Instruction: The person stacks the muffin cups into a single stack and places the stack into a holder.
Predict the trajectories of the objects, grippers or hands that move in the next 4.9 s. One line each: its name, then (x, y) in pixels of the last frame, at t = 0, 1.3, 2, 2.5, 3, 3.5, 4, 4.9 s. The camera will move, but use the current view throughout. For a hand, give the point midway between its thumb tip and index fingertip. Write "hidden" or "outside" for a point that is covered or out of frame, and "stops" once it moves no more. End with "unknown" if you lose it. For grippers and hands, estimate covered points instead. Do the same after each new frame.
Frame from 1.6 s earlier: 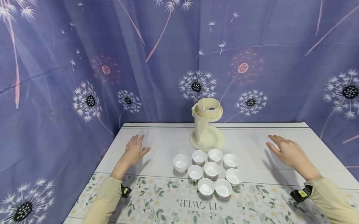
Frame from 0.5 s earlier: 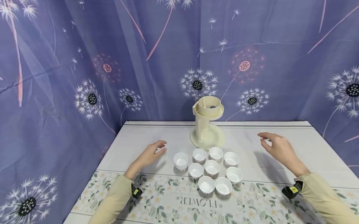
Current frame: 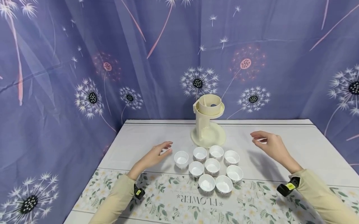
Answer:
left hand: (174, 146) (185, 158) stops
right hand: (253, 138) (238, 140) (228, 146) (225, 149) (222, 152) (221, 151) (219, 151) (218, 149)

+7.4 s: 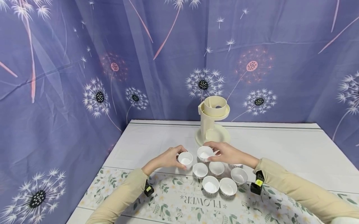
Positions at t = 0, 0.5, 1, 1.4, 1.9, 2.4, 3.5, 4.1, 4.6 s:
white paper muffin cup: (205, 154) (199, 155) (195, 156) (192, 157) (187, 157) stops
right hand: (207, 152) (202, 153) (198, 155) (194, 156) (188, 156) (187, 156) (197, 153) (205, 153) (207, 153)

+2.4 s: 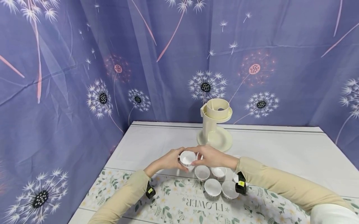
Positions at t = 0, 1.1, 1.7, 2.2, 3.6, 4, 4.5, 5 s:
white paper muffin cup: (205, 157) (205, 157) (205, 157) (206, 157) (204, 153) (203, 151) (202, 150) (200, 151)
right hand: (189, 158) (200, 155) (207, 155) (209, 155) (206, 152) (205, 150) (203, 150) (202, 150)

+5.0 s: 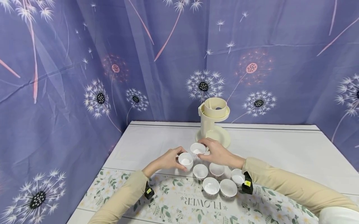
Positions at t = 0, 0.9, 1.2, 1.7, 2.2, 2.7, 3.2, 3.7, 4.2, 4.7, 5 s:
white paper muffin cup: (197, 150) (193, 150) (191, 151) (187, 153) (185, 156) (185, 158) stops
right hand: (200, 149) (195, 150) (193, 151) (188, 153) (186, 155) (188, 158) (190, 158) (190, 159) (190, 158) (196, 159) (200, 165)

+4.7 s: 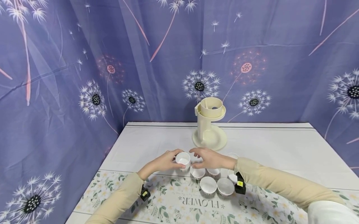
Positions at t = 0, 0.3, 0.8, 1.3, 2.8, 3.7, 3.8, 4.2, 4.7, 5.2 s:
white paper muffin cup: (197, 171) (197, 171) (197, 171) (198, 171) (198, 162) (196, 157) (196, 157) (193, 153) (188, 154) (183, 156)
right hand: (193, 159) (197, 165) (197, 169) (197, 170) (198, 161) (196, 156) (196, 155) (193, 151) (188, 154) (182, 154)

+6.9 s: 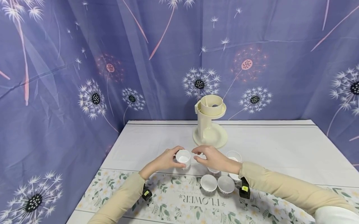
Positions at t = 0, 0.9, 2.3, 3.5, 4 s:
right hand: (195, 155) (199, 158) (206, 175) (209, 185) (209, 185)

